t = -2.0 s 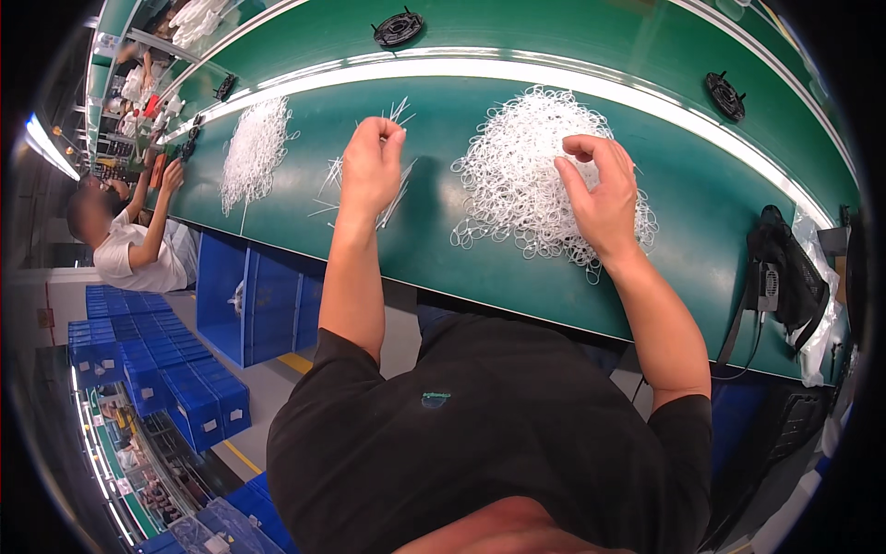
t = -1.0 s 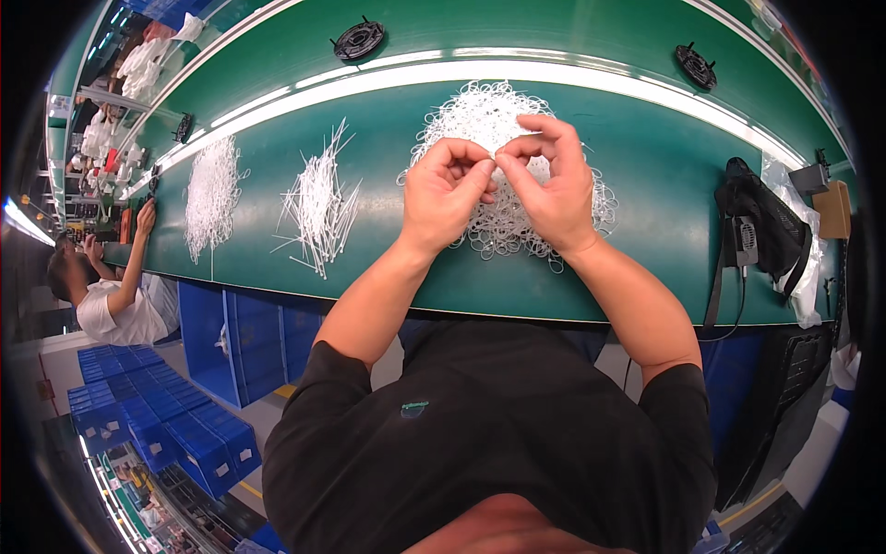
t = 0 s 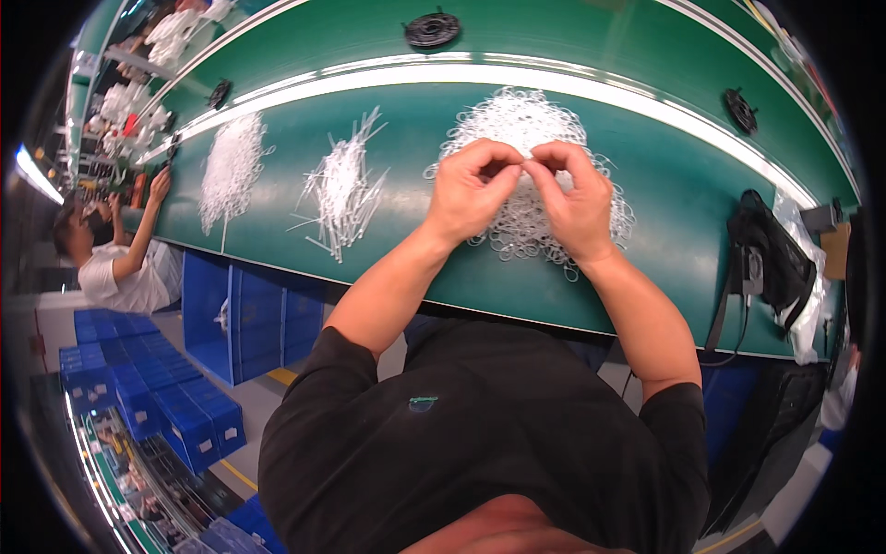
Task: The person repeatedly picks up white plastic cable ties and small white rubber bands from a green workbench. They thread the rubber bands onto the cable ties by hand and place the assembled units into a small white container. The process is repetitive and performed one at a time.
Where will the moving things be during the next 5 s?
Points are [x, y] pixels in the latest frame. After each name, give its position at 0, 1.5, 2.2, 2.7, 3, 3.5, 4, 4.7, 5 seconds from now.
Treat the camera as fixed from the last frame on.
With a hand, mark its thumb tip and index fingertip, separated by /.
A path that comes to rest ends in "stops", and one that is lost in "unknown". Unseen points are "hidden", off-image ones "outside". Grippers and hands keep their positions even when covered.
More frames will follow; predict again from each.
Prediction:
white cable tie: hidden [427, 126] [525, 163] [516, 165] [516, 165] [521, 165] hidden hidden hidden
white cable tie: hidden hidden hidden hidden hidden hidden hidden [452, 119] [517, 162]
left hand: [515, 170]/[519, 164] [408, 107]/[409, 101] [511, 163]/[508, 156] [506, 156]/[503, 150] [507, 158]/[505, 152] [512, 169]/[513, 162] [367, 137]/[359, 140] [430, 134]/[427, 132] [502, 160]/[499, 156]

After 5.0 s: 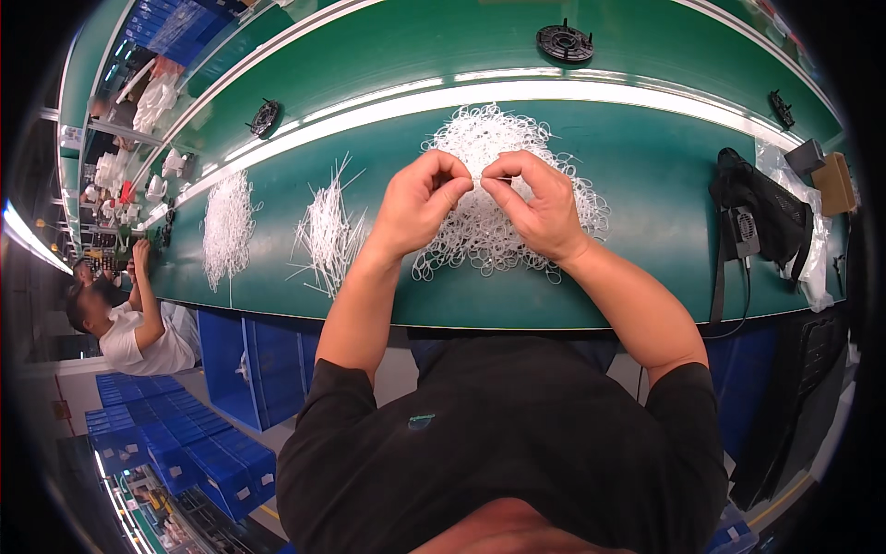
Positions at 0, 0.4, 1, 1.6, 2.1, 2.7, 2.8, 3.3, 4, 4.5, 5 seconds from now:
white cable tie: hidden hidden hidden hidden hidden hidden hidden hidden [408, 163] [478, 171] [484, 171]
left hand: [465, 181]/[461, 177] [456, 177]/[453, 165] [476, 184]/[473, 174] [467, 178]/[461, 167] [473, 183]/[471, 173] [448, 174]/[445, 166] [403, 167]/[397, 161] [339, 180]/[329, 186] [381, 136]/[385, 142] [463, 165]/[460, 155] [473, 169]/[469, 162]
right hand: [488, 184]/[490, 174] [481, 201]/[482, 192] [492, 179]/[501, 151] [486, 184]/[484, 170] [488, 183]/[486, 170] [494, 176]/[494, 168] [496, 173]/[496, 162] [494, 177]/[492, 168] [482, 190]/[485, 171] [491, 180]/[497, 168] [496, 177]/[493, 168]

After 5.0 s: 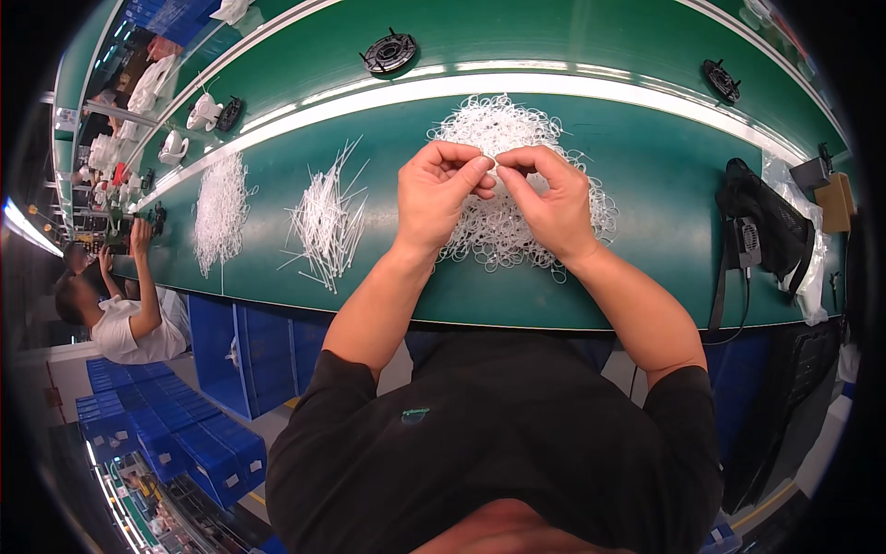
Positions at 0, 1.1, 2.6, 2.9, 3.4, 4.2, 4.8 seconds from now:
left hand: [483, 161]/[478, 153] [495, 172]/[498, 163] [477, 175]/[477, 168] [477, 164]/[480, 159] [481, 166]/[479, 162] [478, 162]/[472, 162] [486, 175]/[486, 169]

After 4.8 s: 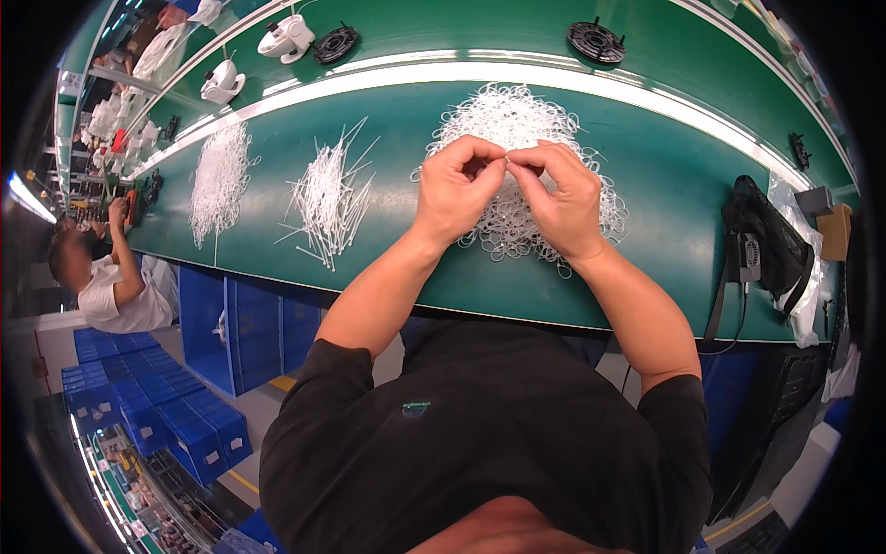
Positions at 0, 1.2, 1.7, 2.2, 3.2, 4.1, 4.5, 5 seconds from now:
white cable tie: hidden hidden hidden [360, 104] [374, 112] [517, 150] [503, 162] [509, 153]
left hand: [502, 162]/[502, 157] [339, 164]/[333, 163] [344, 149]/[340, 150] [345, 123]/[340, 122] [355, 125]/[350, 113] [501, 142]/[503, 137] [498, 150]/[497, 143] [498, 149]/[495, 140]

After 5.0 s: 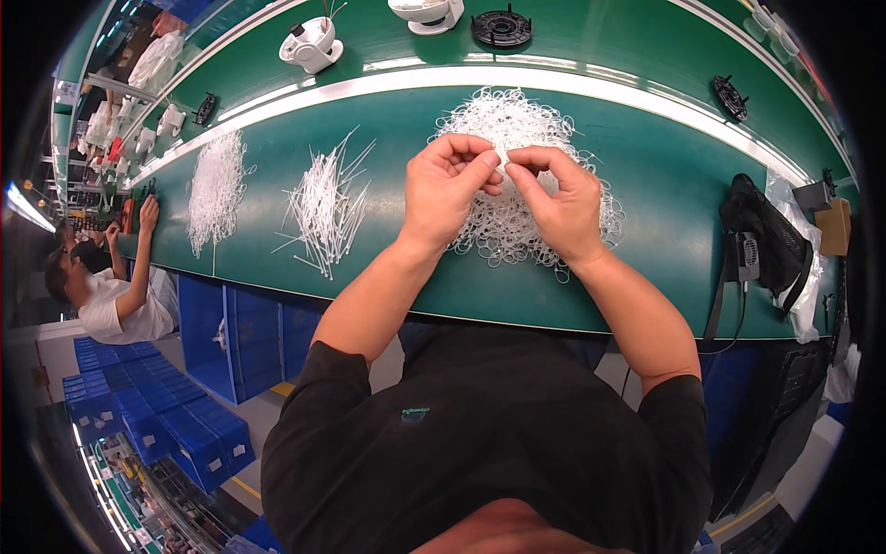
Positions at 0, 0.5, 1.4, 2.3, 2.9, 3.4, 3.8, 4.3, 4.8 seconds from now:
left hand: [492, 155]/[489, 146] [492, 155]/[490, 148] [368, 148]/[363, 145] [342, 167]/[338, 165] [489, 161]/[486, 155] [500, 142]/[505, 142] [513, 163]/[511, 156] [501, 151]/[497, 146] [510, 170]/[508, 160]
right hand: [514, 169]/[516, 159] [514, 171]/[513, 164] [516, 163]/[519, 154] [512, 167]/[513, 162] [515, 167]/[520, 157] [517, 172]/[521, 161] [529, 158]/[537, 142] [526, 161]/[525, 151] [526, 162]/[527, 155]

